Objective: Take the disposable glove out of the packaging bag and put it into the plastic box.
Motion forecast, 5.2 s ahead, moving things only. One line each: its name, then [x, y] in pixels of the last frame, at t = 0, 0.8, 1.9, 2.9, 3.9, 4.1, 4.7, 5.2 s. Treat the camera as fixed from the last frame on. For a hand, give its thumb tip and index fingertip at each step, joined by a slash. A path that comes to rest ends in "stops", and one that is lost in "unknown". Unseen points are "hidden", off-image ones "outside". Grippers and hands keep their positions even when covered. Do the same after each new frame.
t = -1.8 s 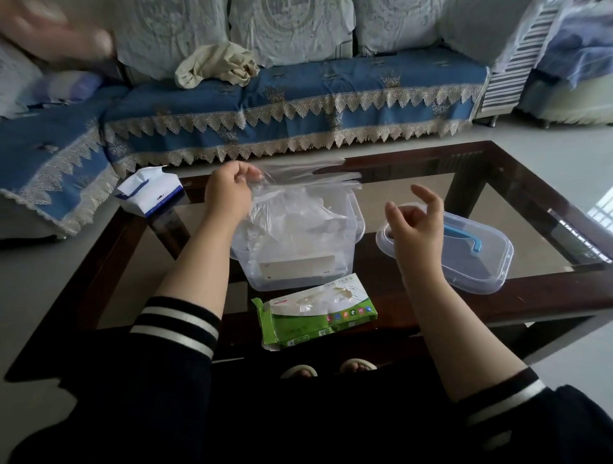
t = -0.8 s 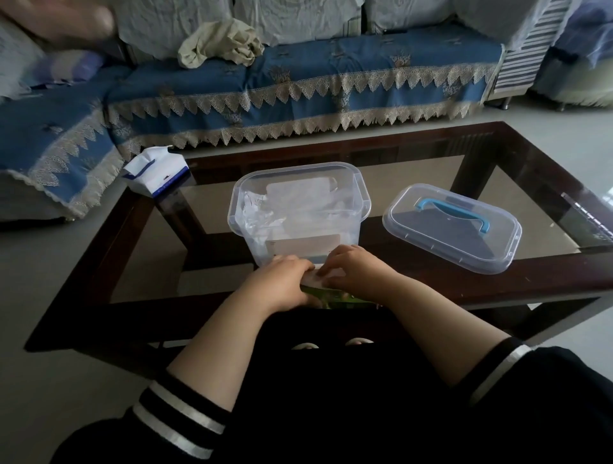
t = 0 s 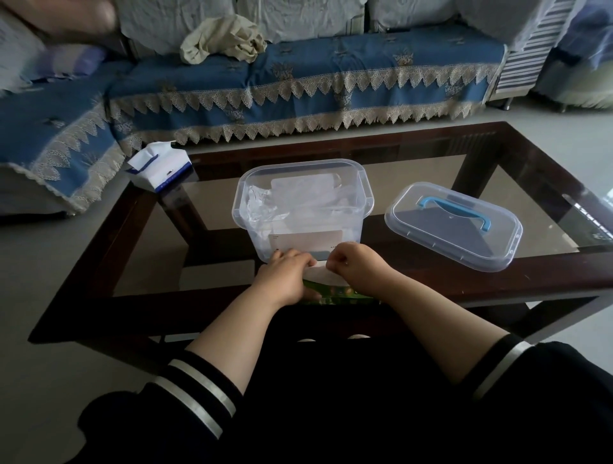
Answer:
clear disposable glove: [324, 271] [325, 203] [321, 182] [306, 201] stops
clear disposable glove: hidden hidden hidden hidden [329, 257] [331, 250] [333, 251] [342, 249]
left hand: [322, 294]/[316, 262] [317, 292]/[303, 258] [303, 141]/[317, 121] [307, 192]/[297, 199] [323, 288]/[318, 256] [324, 287]/[312, 255] [320, 291]/[314, 252] [349, 228]/[334, 232]
right hand: [327, 264]/[328, 266] [364, 201]/[365, 191] [372, 198]/[404, 170] [317, 275]/[316, 265] [335, 236]/[334, 237] [339, 226]/[339, 227] [336, 231]/[342, 239] [330, 280]/[341, 239]

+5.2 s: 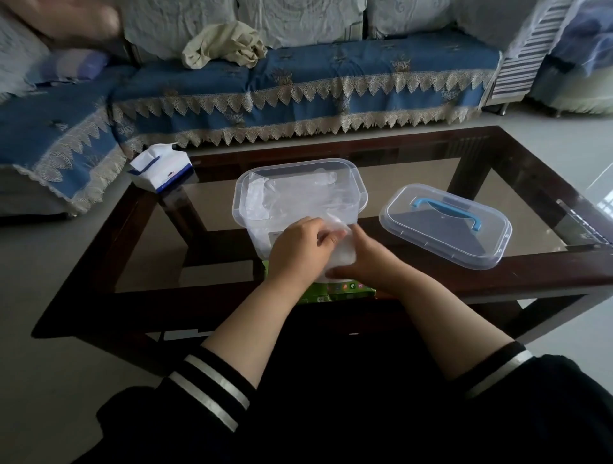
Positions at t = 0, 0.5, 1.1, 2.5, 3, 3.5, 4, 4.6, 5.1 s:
clear disposable glove: [337, 247] [322, 248] [310, 140] [303, 198] stops
clear disposable glove: hidden hidden hidden hidden hidden hidden [321, 270] [337, 248] [343, 257]
left hand: [343, 226]/[329, 230] [328, 213]/[335, 221] [270, 114]/[285, 120] [317, 301]/[316, 254] [317, 300]/[319, 258] [322, 299]/[318, 255] [321, 300]/[321, 256] [325, 285]/[317, 252] [347, 239]/[330, 254]
right hand: [324, 276]/[335, 236] [330, 294]/[341, 246] [332, 295]/[334, 240] [318, 271]/[313, 270] [325, 251]/[326, 255] [316, 265]/[317, 265] [318, 262]/[325, 260] [340, 228]/[341, 234] [341, 272]/[352, 239]

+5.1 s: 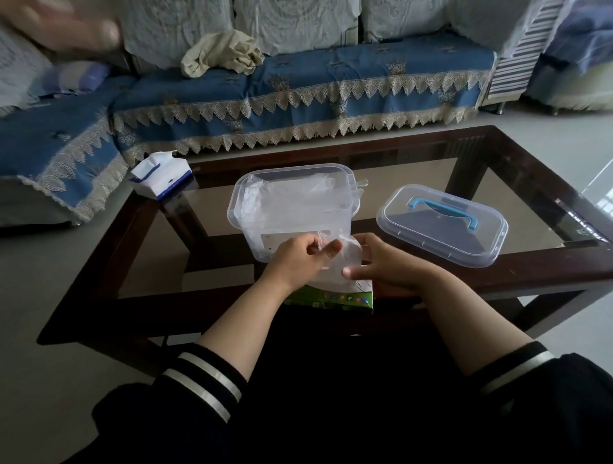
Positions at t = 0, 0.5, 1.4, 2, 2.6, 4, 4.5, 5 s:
green and white glove packet: [322, 292] [321, 287] [328, 280] [328, 280] [328, 280] [323, 282] [325, 283] [324, 289]
clear disposable glove: [339, 258] [328, 254] [305, 257] [310, 254] [296, 191] [291, 196] stops
left hand: [343, 240]/[327, 256] [316, 243]/[317, 251] [261, 202]/[290, 222] [263, 199]/[256, 187] [261, 137]/[260, 113] [318, 277]/[315, 248] [321, 288]/[321, 256] [323, 293]/[322, 262]
right hand: [337, 273]/[348, 241] [338, 301]/[341, 242] [371, 188]/[329, 215] [344, 203]/[338, 205] [375, 202]/[388, 192] [320, 274]/[321, 269] [326, 264]/[330, 269] [321, 270]/[324, 272]

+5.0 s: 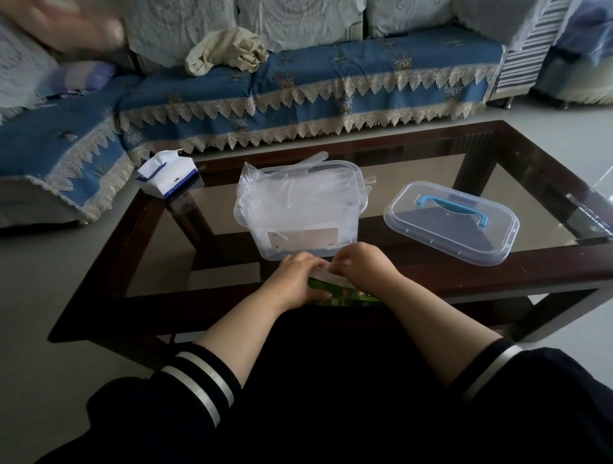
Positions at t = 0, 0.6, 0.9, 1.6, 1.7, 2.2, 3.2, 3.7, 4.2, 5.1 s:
green and white glove packet: [331, 287] [337, 280] [338, 276] [338, 276] [338, 276] [338, 276] [331, 279] [336, 281] stops
clear disposable glove: [327, 271] [383, 192] [366, 185] [350, 215] [346, 210] [302, 181] [292, 183] [292, 183] [292, 183] hidden
clear disposable glove: hidden hidden hidden hidden hidden hidden hidden [353, 248] [350, 198] [296, 183]
left hand: [331, 292]/[329, 260] [330, 286]/[324, 253] [299, 155]/[332, 195] [329, 160]/[346, 152] [316, 147]/[329, 141] [249, 163]/[245, 151] [335, 280]/[326, 243] [329, 281]/[329, 259] [284, 182]/[319, 215] [256, 159]/[246, 128]
right hand: [328, 268]/[332, 270] [406, 188]/[396, 190] [383, 201]/[378, 197] [367, 215]/[368, 213] [387, 198]/[386, 201] [390, 194]/[389, 196] [330, 264]/[328, 263] [360, 219]/[355, 224] [389, 204]/[378, 202] [359, 211]/[385, 180]

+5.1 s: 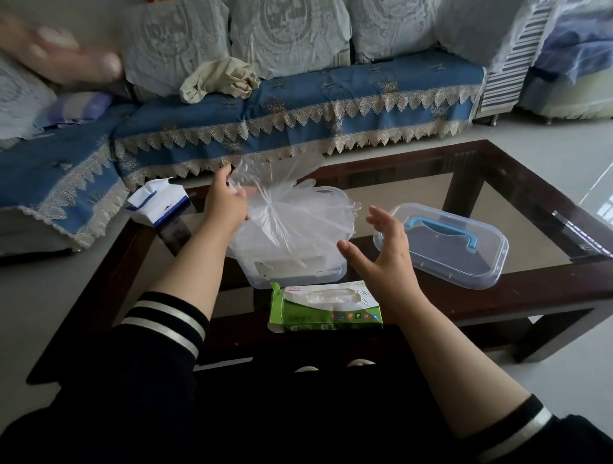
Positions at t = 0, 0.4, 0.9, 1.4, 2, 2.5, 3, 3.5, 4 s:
green and white glove packet: [326, 306] [326, 306] [321, 310] [318, 309] [321, 312] [328, 311] [335, 304] [342, 315] [347, 314]
clear disposable glove: hidden hidden hidden hidden hidden [329, 285] [350, 270] [373, 277] [370, 280]
left hand: [240, 190]/[229, 160] [237, 216]/[223, 177] [331, 298]/[319, 271] [320, 316]/[316, 278] [324, 318]/[318, 282] [327, 313]/[322, 287] [334, 310]/[327, 277] [379, 240]/[360, 277] [377, 236]/[368, 241]
right hand: [341, 243]/[368, 208] [322, 257]/[339, 246] [319, 300]/[321, 291] [319, 293]/[325, 290] [319, 298]/[323, 291] [338, 268]/[337, 271] [369, 252]/[363, 258] [399, 227]/[366, 255] [357, 315]/[367, 266]

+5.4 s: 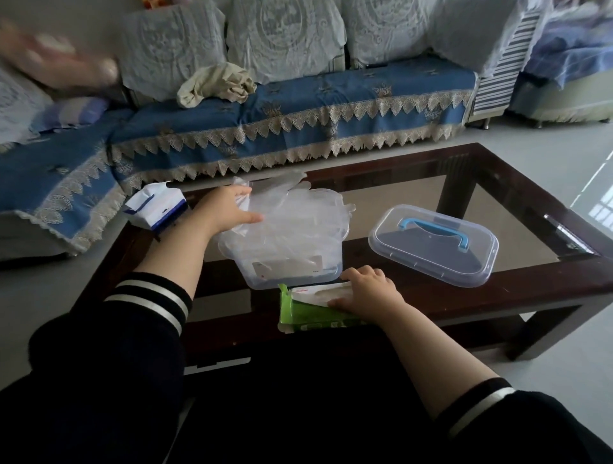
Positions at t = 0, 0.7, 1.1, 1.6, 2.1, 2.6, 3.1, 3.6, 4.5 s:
clear disposable glove: [280, 206] [277, 218] stops
clear disposable glove: hidden hidden hidden [334, 293] [329, 285] [357, 256] [362, 275] [346, 277] [341, 277]
left hand: [264, 219]/[250, 187] [320, 256]/[297, 264] [326, 324]/[321, 278] [326, 317]/[322, 279] [324, 317]/[317, 285] [326, 312]/[320, 279] [381, 231]/[348, 244] [348, 241]/[345, 249] [344, 230]/[343, 243]
right hand: [328, 299]/[339, 272] [321, 295]/[323, 292] [330, 302]/[329, 298] [340, 277]/[337, 282] [331, 268]/[331, 272] [367, 237]/[359, 241] [360, 250]/[360, 247] [350, 316]/[360, 273] [349, 322]/[359, 271]

